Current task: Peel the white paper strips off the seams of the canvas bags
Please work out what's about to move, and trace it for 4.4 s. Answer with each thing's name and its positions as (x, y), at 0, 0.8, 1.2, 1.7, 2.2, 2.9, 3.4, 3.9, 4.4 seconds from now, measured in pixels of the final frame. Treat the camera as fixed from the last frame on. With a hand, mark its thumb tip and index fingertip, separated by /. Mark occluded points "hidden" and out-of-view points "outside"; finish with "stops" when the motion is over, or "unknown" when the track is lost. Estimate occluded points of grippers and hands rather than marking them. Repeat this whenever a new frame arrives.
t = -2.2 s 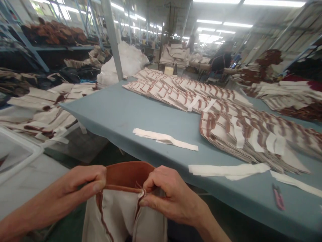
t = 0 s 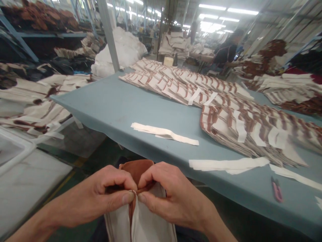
canvas bag with brown lining: (139, 212) (142, 215) (136, 229) (145, 218) (155, 214) (143, 200) (143, 207) (150, 203) (140, 207)
left hand: (133, 195)/(124, 208) (132, 211)/(127, 221) (126, 207)/(121, 223) (135, 188)/(136, 202) (123, 197)/(148, 193) unknown
right hand: (139, 195)/(140, 196) (157, 200)/(152, 214) (148, 205)/(147, 211) (147, 194)/(150, 199) (151, 197)/(155, 198) (156, 200)/(157, 205) (150, 193)/(149, 199) (158, 184)/(165, 191) (160, 188)/(159, 190)

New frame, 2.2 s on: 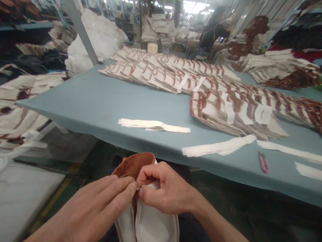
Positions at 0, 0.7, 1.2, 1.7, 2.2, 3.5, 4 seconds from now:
canvas bag with brown lining: (145, 212) (129, 201) (130, 208) (137, 202) (129, 207) (144, 209) (142, 208)
right hand: (139, 195)/(143, 195) (144, 198)/(144, 204) (138, 192)/(137, 198) (144, 181)/(153, 187) (148, 184)/(148, 186) (140, 195)/(143, 194) (138, 189)/(134, 192)

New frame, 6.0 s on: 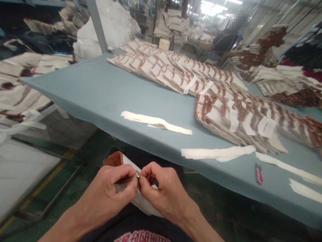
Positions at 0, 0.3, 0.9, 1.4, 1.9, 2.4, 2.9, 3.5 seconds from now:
canvas bag with brown lining: (131, 180) (133, 182) (137, 195) (134, 192) (131, 196) (120, 187) (122, 191) (124, 200)
left hand: (133, 179)/(129, 195) (135, 183)/(131, 202) (134, 183)/(137, 199) (136, 181)/(136, 199) (135, 196)/(138, 213) (124, 190)/(123, 205) (119, 202)/(119, 215) (111, 202)/(112, 213)
right hand: (142, 178)/(140, 183) (145, 179)/(145, 192) (142, 181)/(143, 188) (146, 182)/(144, 190) (141, 181)/(146, 184) (130, 205)/(135, 209) (124, 217)/(133, 211) (117, 195)/(108, 205)

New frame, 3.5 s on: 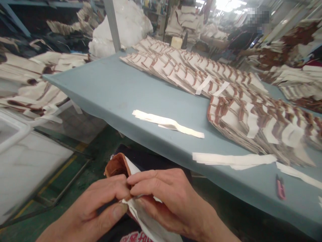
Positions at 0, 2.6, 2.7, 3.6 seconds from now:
canvas bag with brown lining: (138, 202) (141, 212) (141, 211) (138, 212)
left hand: (125, 201)/(126, 212) (139, 205)/(126, 225) (140, 208)/(125, 228) (142, 184)/(128, 210)
right hand: (133, 197)/(126, 207) (154, 199)/(151, 207) (157, 201)/(153, 208) (144, 170)/(144, 181)

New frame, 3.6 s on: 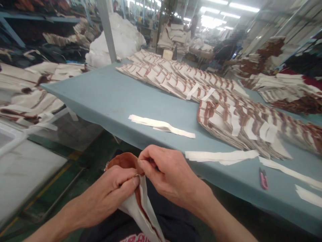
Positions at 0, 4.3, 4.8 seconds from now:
white paper strip: (193, 91) (190, 55) (181, 89)
right hand: (141, 163)/(141, 172) (187, 62)/(186, 69) unknown

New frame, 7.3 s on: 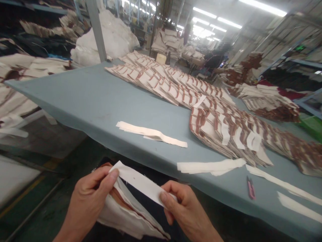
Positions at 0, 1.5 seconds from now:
canvas bag with brown lining: (126, 210) (97, 219)
white paper strip: (141, 183) outside
left hand: (118, 170)/(119, 184) (79, 223)/outside
right hand: (155, 190)/(158, 208) outside

